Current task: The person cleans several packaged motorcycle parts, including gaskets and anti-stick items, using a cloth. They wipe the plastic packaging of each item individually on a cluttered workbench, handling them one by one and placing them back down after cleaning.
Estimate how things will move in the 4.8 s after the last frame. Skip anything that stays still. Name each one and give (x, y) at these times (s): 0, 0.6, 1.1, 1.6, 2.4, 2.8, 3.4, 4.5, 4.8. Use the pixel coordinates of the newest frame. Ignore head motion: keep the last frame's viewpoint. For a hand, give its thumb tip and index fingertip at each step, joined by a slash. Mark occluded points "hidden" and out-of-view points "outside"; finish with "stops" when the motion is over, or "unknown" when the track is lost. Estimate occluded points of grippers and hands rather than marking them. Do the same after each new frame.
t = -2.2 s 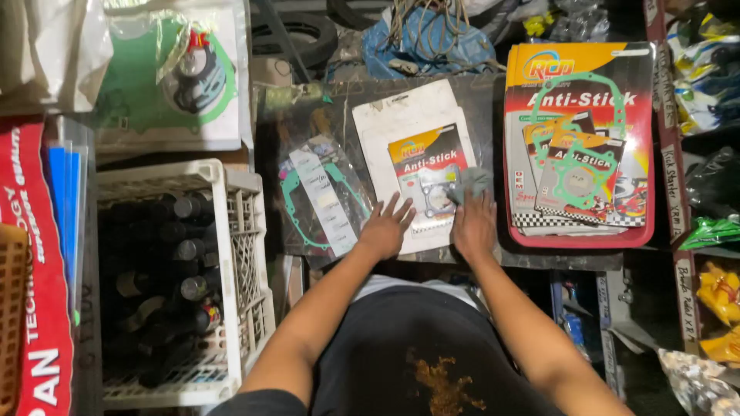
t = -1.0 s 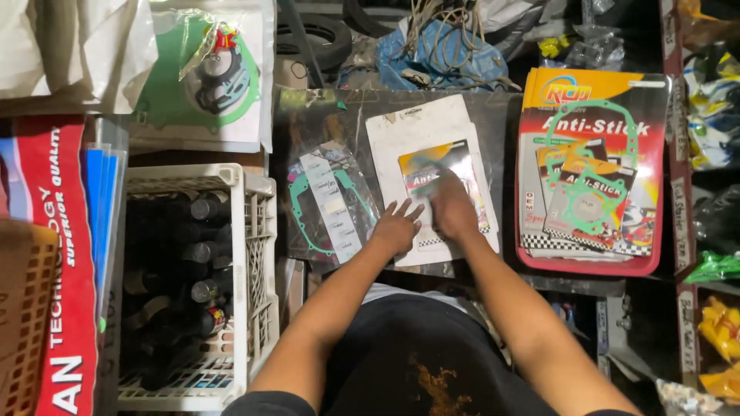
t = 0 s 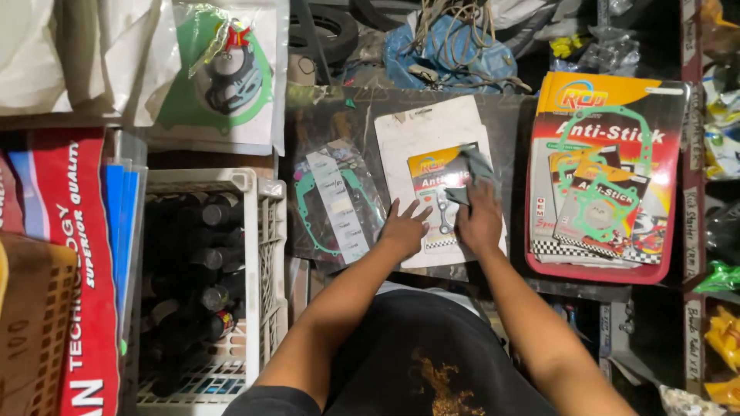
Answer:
grey-green cloth: (475, 171) (477, 214) (463, 219) (661, 215) (487, 264) (486, 253) (473, 238) (454, 208) (460, 207)
small Anti-Stick pack with black gasket: (446, 194) (427, 202) (426, 200) (588, 187) (604, 197) stops
small Anti-Stick pack with green gasket: hidden hidden hidden (507, 239) (507, 239) (490, 217) (467, 205) (450, 193) (449, 195)
left hand: (423, 231)/(427, 225) (404, 215)/(390, 202) (409, 228)/(391, 213) (553, 228)/(543, 196) (432, 209)/(413, 200) (431, 209)/(421, 203) (386, 181)/(402, 182) (417, 233)/(428, 211) (415, 235)/(425, 214)
right hand: (463, 206)/(467, 180) (480, 240)/(477, 229) (457, 241)/(466, 227) (647, 238)/(668, 227) (498, 236)/(512, 218) (510, 231)/(515, 218) (495, 207)/(488, 196) (456, 239)/(465, 229) (464, 239)/(473, 220)

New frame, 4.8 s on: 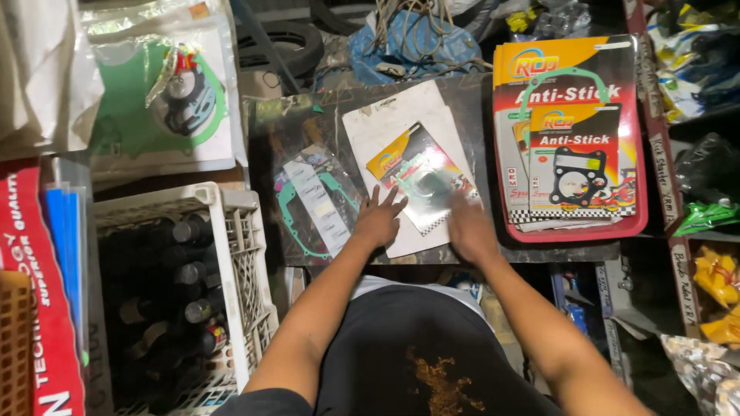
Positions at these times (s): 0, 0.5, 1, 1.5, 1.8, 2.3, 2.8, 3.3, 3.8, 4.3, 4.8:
grey-green cloth: (437, 188) (463, 194) (424, 173) (402, 161) (407, 137) (430, 119) (407, 128) (387, 140) (392, 128) (419, 114) (394, 151)
left hand: (397, 222)/(405, 200) (404, 217)/(398, 189) (409, 232)/(421, 223) (410, 228)/(412, 225) (407, 229)/(419, 223) (415, 217)/(413, 215) (397, 206)/(402, 182) (394, 203)/(399, 189) (394, 206)/(398, 190) (393, 207)/(402, 184) (395, 205)/(401, 190)
right hand: (446, 218)/(452, 199) (450, 228)/(454, 213) (429, 200)/(427, 178) (406, 195)/(399, 174) (406, 179)/(398, 157) (408, 160)/(414, 135) (406, 155)/(402, 138) (391, 170)/(387, 156) (379, 168)/(386, 146) (406, 146)/(412, 130) (399, 192)/(391, 168)

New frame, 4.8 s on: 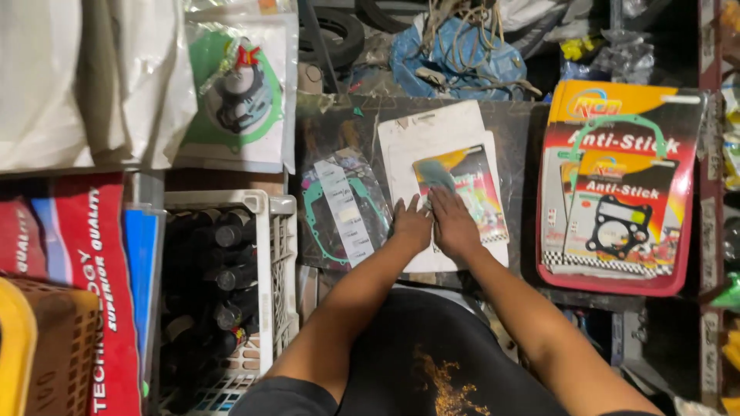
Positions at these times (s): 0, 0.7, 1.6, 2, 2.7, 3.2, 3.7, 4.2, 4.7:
grey-green cloth: (435, 177) (510, 225) (479, 236) (444, 237) (474, 224) (506, 220) (493, 220) (493, 214) (488, 226)
small Anti-Stick pack with green gasket: (461, 198) (459, 199) (486, 214) (483, 205) (463, 207) (475, 213) (458, 218) (456, 215) (454, 224)
large white-backed gasket kit pack with yellow stripe: (446, 202) (446, 202) (446, 202) (446, 202) (446, 202) (446, 202) (455, 208) (453, 206) (467, 222)
large white-backed pack with hang slot: (431, 127) (431, 127) (431, 127) (431, 127) (431, 127) (431, 127) (431, 132) (443, 126) (470, 144)
left hand: (424, 229)/(431, 213) (423, 239)/(436, 211) (443, 234)/(432, 214) (428, 249)/(439, 232) (416, 242)/(421, 213) (425, 234)/(408, 206) (414, 214)/(396, 201) (418, 209)/(409, 201) (424, 217)/(412, 201)
right hand: (433, 218)/(429, 192) (497, 246)/(508, 229) (470, 260)/(466, 240) (457, 262)/(452, 237) (468, 256)/(473, 228) (502, 239)/(511, 222) (491, 239)/(497, 223) (492, 231)/(497, 220) (487, 248)/(487, 236)

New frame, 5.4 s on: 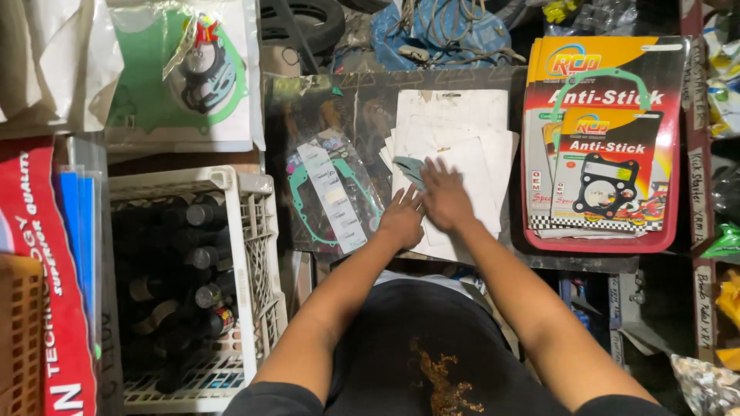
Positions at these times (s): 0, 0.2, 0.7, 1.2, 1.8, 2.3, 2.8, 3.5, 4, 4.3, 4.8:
grey-green cloth: (410, 171) (456, 142) (394, 172) (407, 152) (435, 147) (463, 143) (460, 142) (495, 184) (482, 203) (508, 238) (631, 214)
small Anti-Stick pack with green gasket: (454, 187) (454, 187) (454, 187) (454, 187) (454, 187) (454, 187) (454, 187) (454, 187) (459, 200) (493, 196) (588, 168)
left hand: (419, 229)/(424, 201) (419, 227)/(427, 196) (419, 222)/(417, 206) (417, 219)/(423, 203) (413, 218)/(424, 195) (415, 221)/(425, 195) (415, 222)/(426, 197) (418, 227)/(426, 197) (416, 193)/(403, 186) (484, 198)/(487, 187) (535, 199)/(518, 180)
right hand: (419, 194)/(422, 168) (453, 167)/(468, 143) (403, 185)/(401, 167) (415, 172)/(416, 152) (444, 169)/(445, 147) (468, 165)/(474, 146) (452, 167)/(471, 145) (480, 206)/(497, 194) (463, 232)/(472, 204) (513, 234)/(496, 224) (605, 210)/(621, 214)

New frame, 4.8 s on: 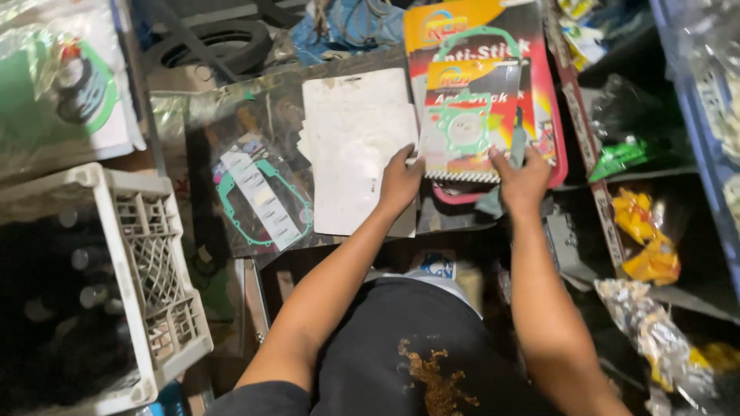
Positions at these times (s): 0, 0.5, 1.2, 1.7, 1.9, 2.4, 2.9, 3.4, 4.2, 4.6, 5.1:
grey-green cloth: (512, 156) (480, 153) (392, 195) (381, 176) (386, 168) (364, 181) (336, 207) (382, 152) (354, 114) (358, 96) (318, 120)
small Anti-Stick pack with green gasket: (469, 121) (493, 126) stops
large white-backed gasket kit pack with yellow stripe: (364, 170) (362, 175) (364, 182) (362, 180) (357, 172) (362, 159) (358, 154) stops
left hand: (423, 159)/(411, 147) (369, 178)/(356, 161) (311, 196)/(305, 190) (314, 190)/(310, 190) (311, 180)/(309, 180) (310, 210)/(312, 190) (320, 221)/(317, 200) (344, 220)/(349, 188) (352, 195)/(351, 181) (352, 190)/(352, 165) (351, 182)/(354, 177)
right hand: (488, 157)/(506, 158) (485, 156)/(496, 147) (403, 193)/(401, 185) (396, 178)/(396, 175) (396, 172)/(396, 164) (354, 209)/(361, 188) (331, 246)/(329, 223) (373, 181)/(384, 159) (346, 139)/(351, 120) (350, 126)/(357, 102) (312, 141)/(324, 129)

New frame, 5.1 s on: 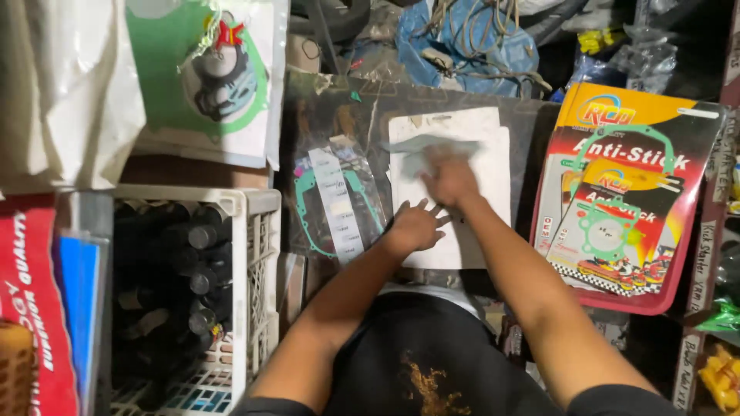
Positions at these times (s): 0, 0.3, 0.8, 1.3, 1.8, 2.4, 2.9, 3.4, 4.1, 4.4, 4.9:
grey-green cloth: (428, 151) (429, 138) (442, 149) (492, 157) (421, 184) (482, 245) (498, 241) (487, 249) (487, 235) (512, 244) (469, 244)
large white-backed gasket kit pack with yellow stripe: (451, 198) (451, 198) (451, 198) (451, 198) (451, 198) (451, 198) (446, 202) (478, 161) (457, 209) (453, 206) (456, 195)
left hand: (446, 234)/(445, 225) (439, 241)/(436, 228) (437, 247)/(427, 229) (439, 252)/(441, 220) (447, 285)/(437, 277) (395, 251)/(391, 235) (408, 233)/(394, 224) (442, 251)/(448, 229) (406, 226)/(397, 215) (414, 241)/(404, 233) (420, 244)/(406, 228)
right hand: (416, 174)/(427, 161) (395, 161)/(411, 151) (421, 177)/(426, 168) (460, 194)/(480, 171) (415, 210)/(420, 191) (473, 267)/(479, 262) (485, 270)/(487, 258) (522, 259)/(522, 243) (450, 268)/(462, 244) (476, 261)/(493, 241) (439, 287)/(442, 257)

